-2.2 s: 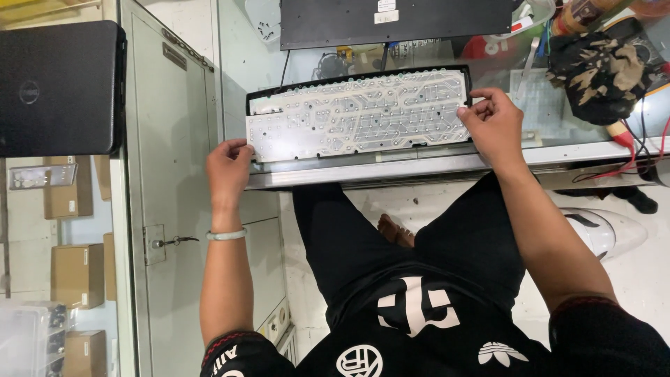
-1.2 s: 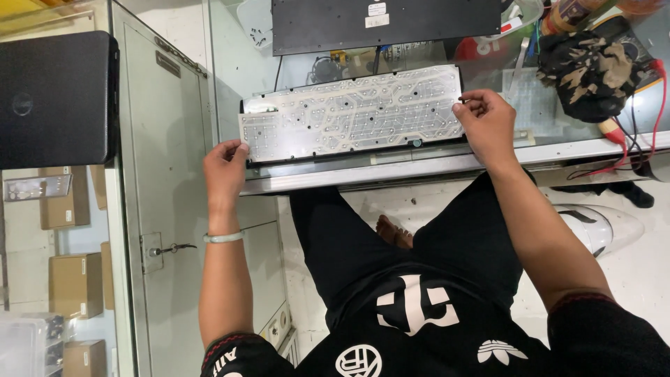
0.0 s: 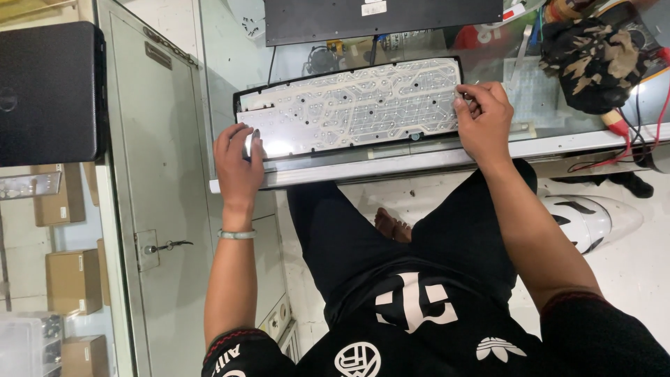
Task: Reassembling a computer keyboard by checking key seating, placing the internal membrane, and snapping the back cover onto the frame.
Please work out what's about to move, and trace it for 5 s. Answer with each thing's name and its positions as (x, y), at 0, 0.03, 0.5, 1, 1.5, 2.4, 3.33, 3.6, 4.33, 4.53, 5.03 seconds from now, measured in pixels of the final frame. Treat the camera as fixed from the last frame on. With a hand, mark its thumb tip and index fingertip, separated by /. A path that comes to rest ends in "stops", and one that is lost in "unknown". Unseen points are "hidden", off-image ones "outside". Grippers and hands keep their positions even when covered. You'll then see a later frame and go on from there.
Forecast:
black keyboard back cover: (383, 17) (383, 17) (383, 17) (383, 17) (383, 17) (383, 17) (383, 17) (383, 17) (383, 17) (383, 17) outside
left hand: (257, 140)/(253, 130) (257, 139)/(253, 130) (257, 139)/(255, 131) (278, 141)/(270, 132) (276, 140)/(271, 134) (272, 139)/(269, 133) (275, 142)/(275, 137) (274, 142)/(275, 138) (246, 138)/(246, 131) (229, 141)/(231, 131) (232, 149)/(235, 138)
right hand: (457, 101)/(458, 91) (457, 101)/(458, 90) (447, 106)/(455, 93) (438, 110)/(449, 97) (440, 110)/(449, 99) (429, 142)/(419, 148) (419, 142)/(415, 140) (421, 142)/(416, 141) (481, 100)/(466, 97) (484, 97)/(473, 89) outside

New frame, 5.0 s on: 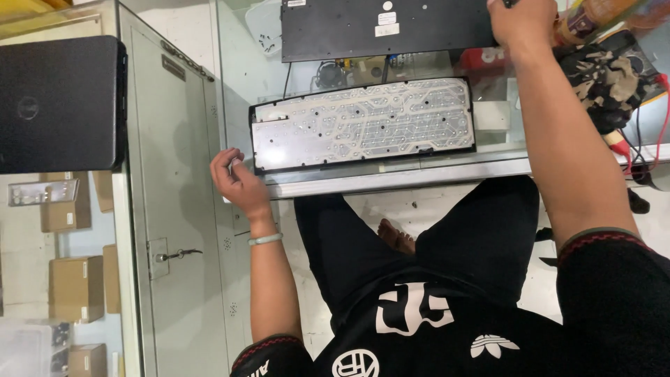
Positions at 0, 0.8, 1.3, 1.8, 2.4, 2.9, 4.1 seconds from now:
black keyboard back cover: (393, 22) (343, 49) (362, 138) (375, 156) (366, 136) (359, 118) (353, 101)
left hand: (237, 165)/(240, 154) (184, 126)/(197, 94) (248, 162)/(234, 147) (254, 182)/(239, 171) (262, 172)/(251, 155) (260, 152)/(247, 140) (264, 148)/(251, 139)
right hand: (493, 5)/(511, 6) (497, 27)/(506, 1) (475, 130)/(489, 111) (500, 147)/(524, 131) (485, 146)/(496, 129) (470, 123)/(481, 110) (465, 119)/(470, 107)

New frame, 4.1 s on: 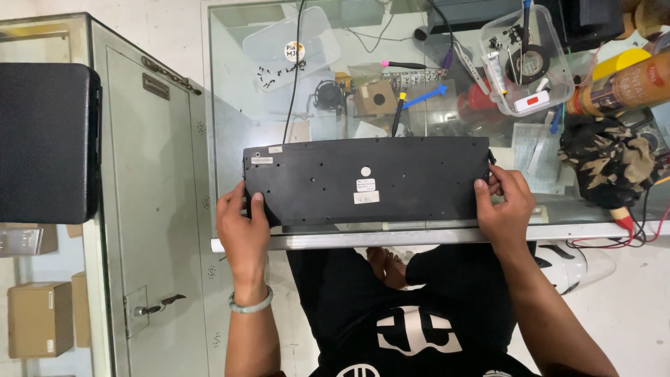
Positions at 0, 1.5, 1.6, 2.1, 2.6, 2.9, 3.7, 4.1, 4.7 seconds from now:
black keyboard back cover: (367, 181) (365, 186) (363, 187) (372, 185) (386, 189) (380, 189) (377, 192) stops
black keyboard frame with keys: hidden hidden hidden (373, 187) (388, 190) (382, 192) (378, 198) hidden hidden
left hand: (256, 196)/(242, 183) (249, 181)/(232, 170) (249, 167)/(231, 165) (263, 161)/(245, 155) (271, 167)/(255, 160) (272, 165)/(255, 162) (260, 161)/(258, 159) (261, 164)/(261, 162) (251, 166)/(259, 162)
right hand: (479, 178)/(487, 166) (481, 175)/(503, 155) (477, 159)/(492, 151) (477, 152)/(495, 147) (510, 161)/(528, 157) (497, 156)/(508, 154) (478, 171)/(507, 160) (389, 227)/(392, 198) (466, 200)/(496, 182)

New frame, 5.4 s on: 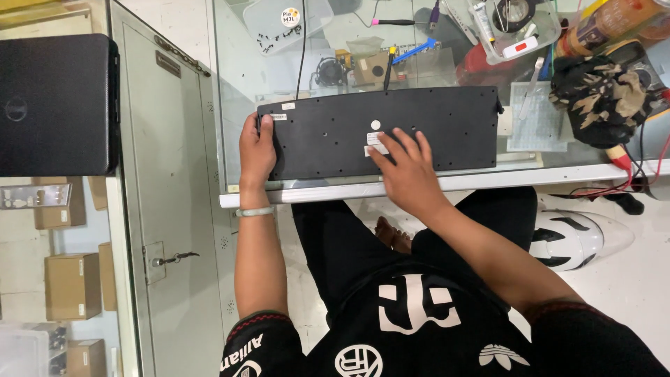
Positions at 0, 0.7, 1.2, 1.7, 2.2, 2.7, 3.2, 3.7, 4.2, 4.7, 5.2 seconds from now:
black keyboard back cover: (377, 133) (378, 134) (380, 132) (374, 132) (375, 132) (378, 132) (378, 132) (393, 134) (393, 135) (391, 135) (402, 146)
black keyboard frame with keys: hidden hidden hidden hidden hidden hidden (378, 132) (393, 134) (393, 135) (391, 135) (403, 135)
left hand: (264, 117)/(267, 112) (266, 115)/(267, 112) (267, 114)/(270, 110) (267, 113)/(267, 110) (265, 113)/(265, 109) (263, 115)/(264, 107) (266, 117)/(263, 106) (260, 130)/(271, 111) (270, 136)/(273, 115) (273, 127)/(273, 115) (265, 146)/(264, 130)
right hand: (386, 166)/(371, 147) (355, 178)/(349, 148) (402, 171)/(403, 146) (418, 161)/(420, 143) (492, 109)/(493, 104) (500, 104)/(497, 99) (506, 100)/(501, 97) (515, 97)/(508, 85) (515, 100)/(507, 88) (514, 104)/(512, 95) (548, 134)/(542, 122)

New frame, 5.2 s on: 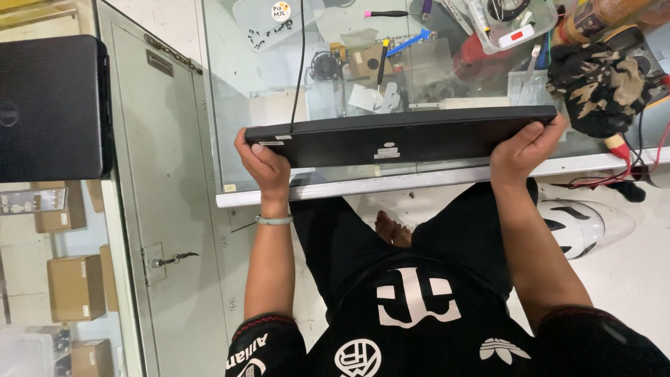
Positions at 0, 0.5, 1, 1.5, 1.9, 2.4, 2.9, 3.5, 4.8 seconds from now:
black keyboard back cover: (394, 141) (395, 144) (391, 136) (388, 122) (386, 118) (382, 113) (385, 107) (386, 110) (383, 116)
black keyboard frame with keys: (394, 130) (395, 133) (391, 127) (388, 118) (386, 115) (382, 111) (385, 107) hidden hidden
left hand: (256, 145)/(255, 128) (292, 151)/(260, 140) (286, 131)/(261, 130) (284, 114)/(260, 111) (284, 109)/(261, 106) (282, 107)/(258, 106) (288, 92)/(264, 95) stops
right hand: (540, 125)/(535, 113) (543, 134)/(545, 109) (538, 112)/(535, 101) (514, 86)/(525, 72) (417, 86)/(425, 68) (395, 78)/(403, 69) (492, 103)/(501, 81) (501, 97)/(503, 91) (506, 109)/(499, 89)

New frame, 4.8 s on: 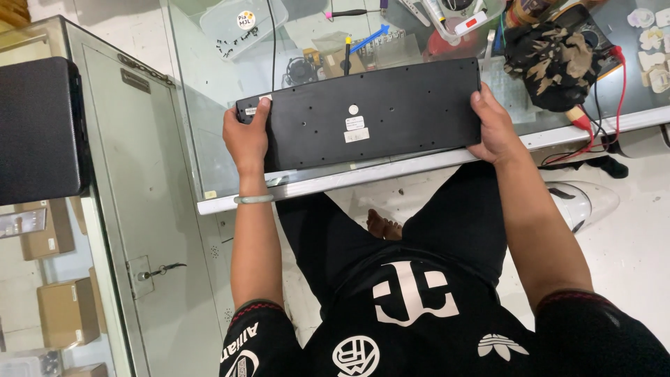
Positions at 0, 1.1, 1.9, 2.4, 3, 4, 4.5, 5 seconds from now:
black keyboard back cover: (357, 116) (356, 120) (348, 131) stops
left hand: (265, 100)/(244, 108) (257, 125)/(230, 113) (378, 159)/(393, 141) (380, 154)/(393, 136) (389, 166)/(393, 141) (390, 164)/(386, 127) (338, 151)/(329, 119) (256, 166)/(239, 164)
right hand: (473, 96)/(465, 78) (471, 87)/(463, 82) (460, 97)/(453, 96) (445, 113)/(460, 85) (418, 164)/(411, 124) stops

